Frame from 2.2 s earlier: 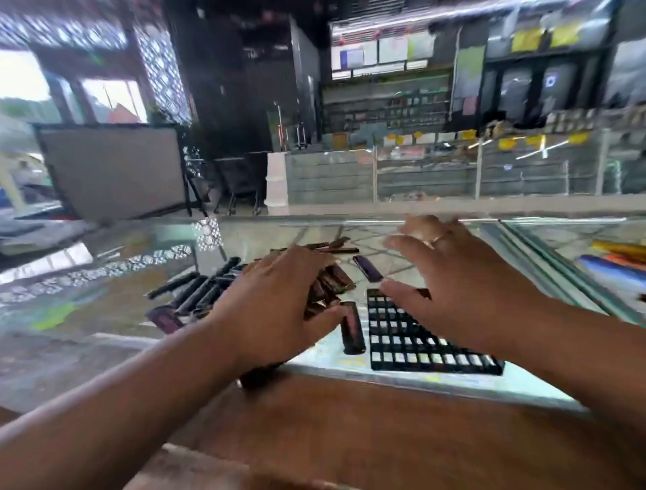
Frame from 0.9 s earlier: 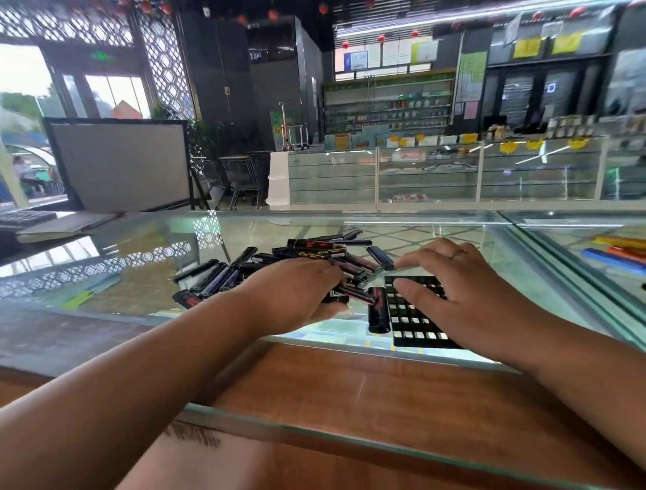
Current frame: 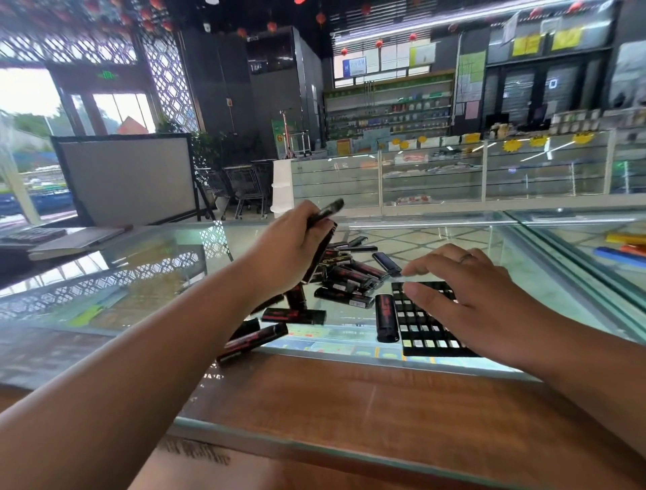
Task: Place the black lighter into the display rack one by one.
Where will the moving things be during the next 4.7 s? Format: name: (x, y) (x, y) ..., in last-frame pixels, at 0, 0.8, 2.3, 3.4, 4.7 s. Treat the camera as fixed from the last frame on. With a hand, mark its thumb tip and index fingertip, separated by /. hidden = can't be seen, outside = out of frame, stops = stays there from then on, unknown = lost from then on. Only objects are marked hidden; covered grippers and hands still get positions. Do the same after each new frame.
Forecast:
black lighter with red lettering: (323, 213) (382, 196) (433, 245) (423, 252) (455, 256)
black lighter with red lettering: hidden (393, 238) (401, 259) stops
black lighter with red lettering: (386, 317) (386, 317) (386, 317) (367, 318) (356, 315)
left hand: (328, 220)/(325, 229) (395, 199)/(399, 221) (426, 299)/(399, 278) (418, 292)/(397, 277) (414, 291)/(401, 271)
right hand: (406, 283)/(393, 273) (399, 227)/(402, 215) (423, 256)/(427, 263) (418, 269)/(402, 261) (443, 281)/(447, 279)

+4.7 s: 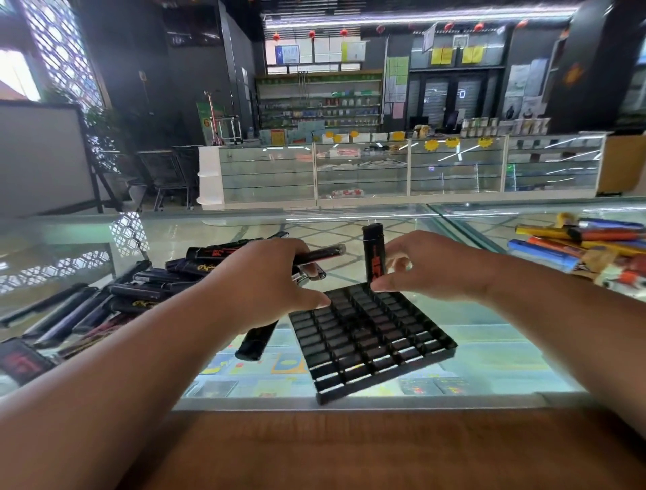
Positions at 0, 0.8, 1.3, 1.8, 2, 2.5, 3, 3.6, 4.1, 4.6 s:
black plastic grid display rack: (365, 335) (369, 309) stops
black lighter with red lettering: (374, 257) (398, 245) stops
black lighter with red lettering: (317, 256) (331, 228) (370, 208) (379, 209) (373, 230) (422, 231) (434, 227) (426, 226) (424, 227) (411, 245)
left hand: (332, 297)/(319, 273) (336, 238)/(326, 259) (381, 223)/(364, 241) (340, 203)/(344, 230) (352, 205)/(355, 227) (370, 256)/(365, 265) (372, 277)/(361, 283) (373, 282)/(361, 284) (374, 286)/(361, 287) (377, 290)/(364, 289)
right hand: (365, 284)/(369, 281) (411, 236)/(398, 202) (376, 204)/(371, 202) (390, 206)/(391, 209) (373, 248)/(378, 244) (402, 230)/(394, 223) (405, 207)/(405, 211) (392, 199)/(400, 208) (399, 196)/(391, 197) (402, 226)/(378, 217)

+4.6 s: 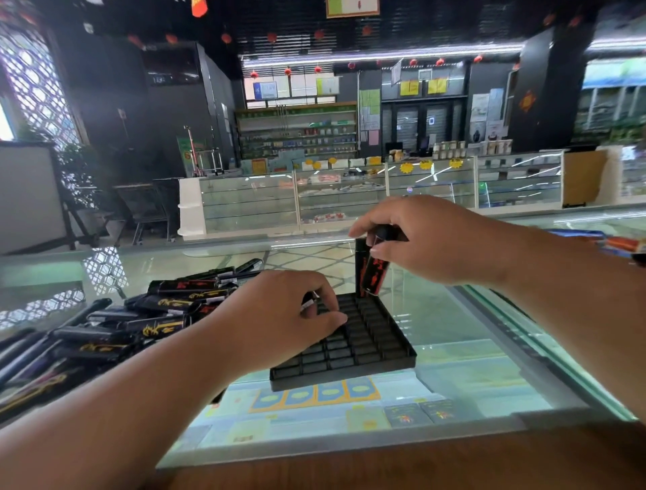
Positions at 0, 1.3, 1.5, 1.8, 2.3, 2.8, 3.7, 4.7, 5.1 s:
black lighter with red lettering: (376, 265) (361, 271) stops
black lighter with gold lettering: hidden (278, 275) (301, 260) (304, 252) (332, 239) (349, 249) (346, 257) (344, 269) (342, 268)
left hand: (348, 314)/(335, 314) (286, 212)/(319, 210) (288, 219)/(314, 211) (304, 227)/(316, 212) (321, 251)/(324, 236) (348, 281)/(345, 266) (354, 327)/(349, 320) (339, 344)/(353, 312) (267, 296)/(279, 286)
right hand: (369, 247)/(344, 238) (354, 246)/(334, 230) (324, 265)/(337, 263) (313, 274)/(325, 257) (339, 240)/(345, 229) (354, 216)/(347, 216) (342, 236)/(330, 225) (339, 255)/(326, 228) (308, 260)/(295, 265)

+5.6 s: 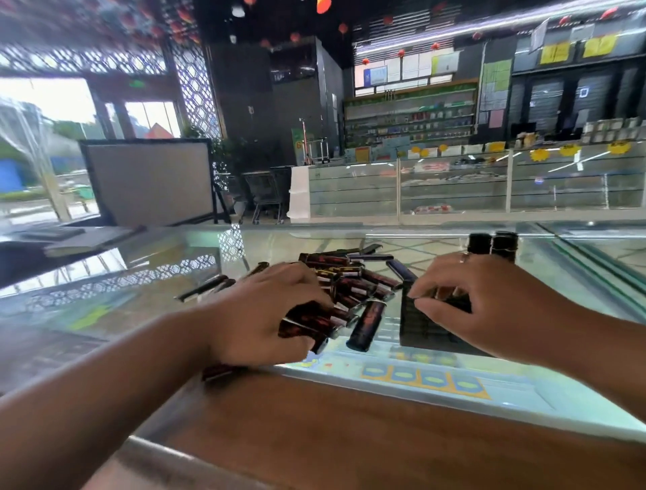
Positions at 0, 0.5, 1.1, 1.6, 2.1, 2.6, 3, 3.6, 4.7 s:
black lighter with red lettering: hidden hidden (391, 238) (445, 210) (444, 211) (494, 222) (515, 242) (510, 270) hidden
black lighter with red lettering: hidden hidden (367, 237) (422, 250) (408, 262) (412, 262) (429, 257) (420, 268) (415, 256)
left hand: (314, 343)/(338, 302) (335, 315)/(335, 303) (393, 242)/(388, 259) (447, 202)/(455, 224) (434, 221)/(435, 238) (453, 236)/(442, 262) (465, 253)/(450, 279) (462, 243)/(454, 265) (440, 189)/(444, 233)
right hand: (413, 300)/(403, 304) (417, 306)/(407, 305) (434, 280)/(440, 291) (443, 246)/(453, 261) (482, 215)/(478, 223) (517, 180)/(512, 190) (510, 209)/(508, 210) (503, 241)/(504, 240) (429, 290)/(434, 285)

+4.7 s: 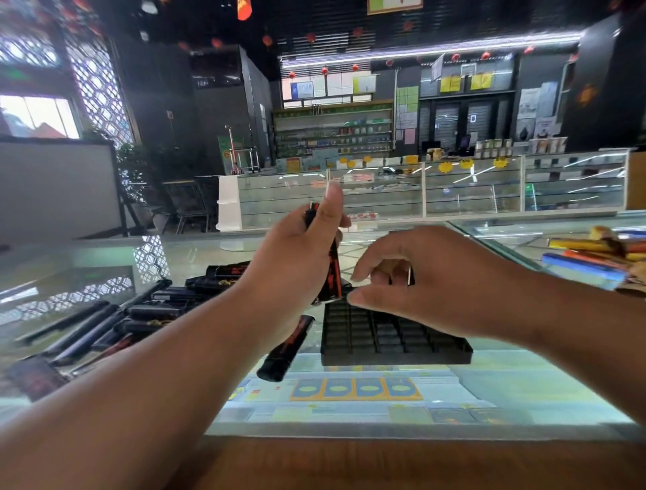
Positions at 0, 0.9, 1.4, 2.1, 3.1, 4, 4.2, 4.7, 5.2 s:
black lighter with red lettering: (327, 258) (355, 236) (382, 231) (431, 258) (433, 271) hidden hidden (436, 275) hidden
black lighter with red lettering: hidden hidden (324, 224) (358, 256) (355, 283) (375, 235) (381, 234) (413, 252) (443, 266)
left hand: (347, 176)/(358, 230) (347, 188)/(348, 242) (365, 215)/(356, 240) (388, 238)/(401, 271) (367, 235)/(392, 272) (361, 217)/(374, 224) (363, 225)/(368, 227) (409, 277)/(394, 255) (405, 322)/(397, 302)
right hand: (343, 297)/(350, 290) (374, 254)/(380, 249) (383, 249)/(385, 244) (412, 238)/(411, 224) (413, 249)/(416, 240) (381, 260)/(389, 258) (390, 241)/(397, 241) (403, 215)/(415, 220) (415, 251)/(415, 231)

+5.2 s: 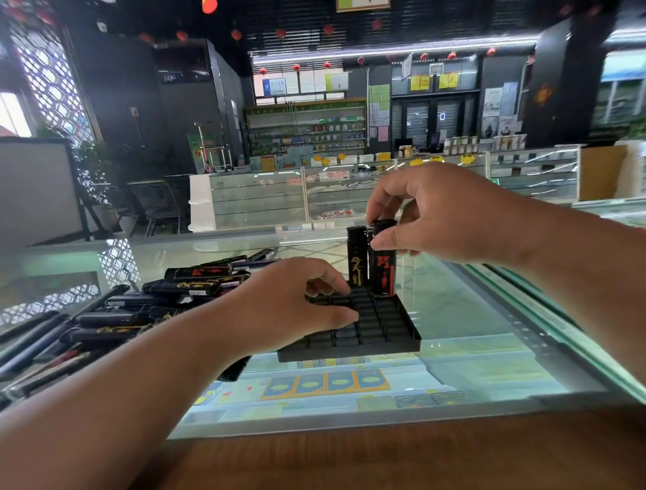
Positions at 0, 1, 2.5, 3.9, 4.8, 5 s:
black lighter with red lettering: hidden hidden hidden (337, 212) (343, 254) (359, 232)
bunch of black and red lighters: hidden hidden hidden (299, 230) (305, 241) (310, 246)
left hand: (360, 314)/(353, 296) (352, 312)/(345, 294) (228, 315)/(248, 289) (331, 252)/(316, 243) (336, 260)/(323, 261) (336, 265)/(307, 270)
right hand: (366, 245)/(365, 226) (355, 247)/(357, 227) (284, 315)/(272, 297) (350, 198)/(355, 189) (343, 271)/(332, 259) (357, 238)/(352, 232)

